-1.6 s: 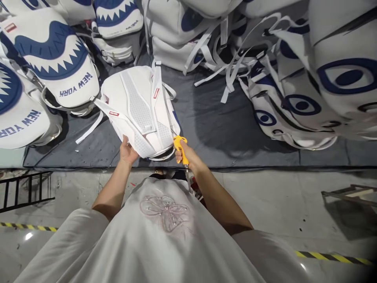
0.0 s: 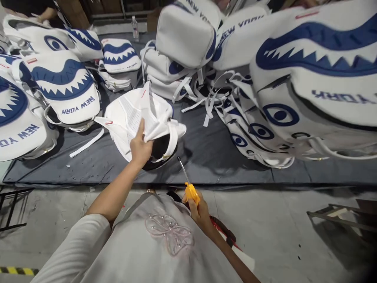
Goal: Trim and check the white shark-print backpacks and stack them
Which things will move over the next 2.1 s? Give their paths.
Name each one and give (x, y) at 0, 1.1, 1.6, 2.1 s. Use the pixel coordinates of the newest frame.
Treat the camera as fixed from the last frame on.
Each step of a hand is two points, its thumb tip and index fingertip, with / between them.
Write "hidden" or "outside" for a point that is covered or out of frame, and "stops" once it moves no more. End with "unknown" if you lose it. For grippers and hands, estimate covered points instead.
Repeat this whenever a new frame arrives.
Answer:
orange air blow gun: (191, 192) hidden hidden (209, 148)
white shark-print backpack: (143, 126) (179, 140) (169, 139) (165, 137)
left hand: (152, 142)/(141, 122) (204, 159)/(195, 159) (174, 130)/(169, 136) (164, 124)/(161, 135)
right hand: (187, 196)/(185, 194) (190, 158)/(189, 161) unknown

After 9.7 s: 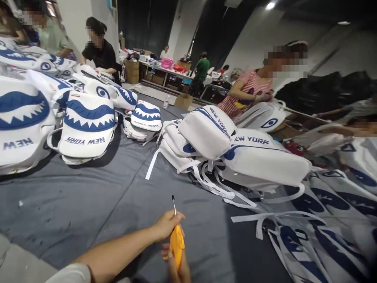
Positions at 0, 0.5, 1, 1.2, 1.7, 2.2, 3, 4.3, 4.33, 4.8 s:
orange air blow gun: (177, 241) (170, 232) (164, 225) (160, 244) (211, 274) (198, 244) (203, 215) outside outside outside
white shark-print backpack: (144, 120) (141, 116) (127, 170) (132, 195) (154, 219) (151, 220) (149, 219) (161, 225) (160, 224) (166, 218)

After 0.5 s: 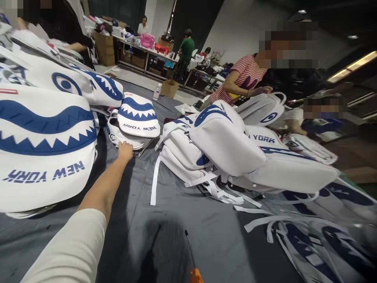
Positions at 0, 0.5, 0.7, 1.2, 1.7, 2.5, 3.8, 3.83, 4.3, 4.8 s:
white shark-print backpack: (134, 122) (132, 233) outside outside outside outside outside outside outside (205, 273)
left hand: (136, 152)/(136, 150) outside unknown

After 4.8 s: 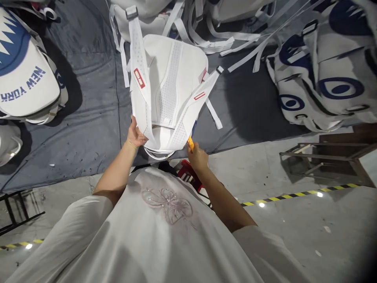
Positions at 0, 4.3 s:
white shark-print backpack: (169, 94) (153, 112)
left hand: (129, 116)/(148, 120) (150, 98)/(147, 114)

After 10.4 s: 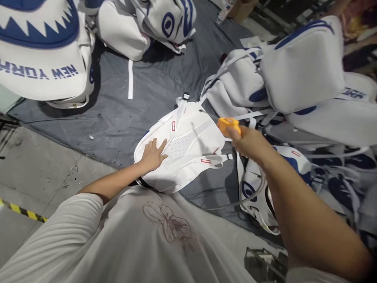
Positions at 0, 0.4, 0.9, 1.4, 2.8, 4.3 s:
orange air blow gun: (229, 126) (232, 172) (255, 172) (202, 202) (199, 187) (190, 208)
white shark-print backpack: (180, 147) (180, 145) (192, 142) (196, 143) (203, 138) (246, 132)
left hand: (166, 154)/(164, 139) (179, 183)/(185, 167) (203, 173)/(205, 161) (166, 150)/(162, 153) (164, 139)/(175, 149) (212, 151)/(209, 149)
right hand: (219, 131)/(221, 138) (234, 166)/(239, 177) (254, 177)/(253, 183) (201, 208)/(201, 211) (197, 189)/(198, 193) (186, 211)/(186, 203)

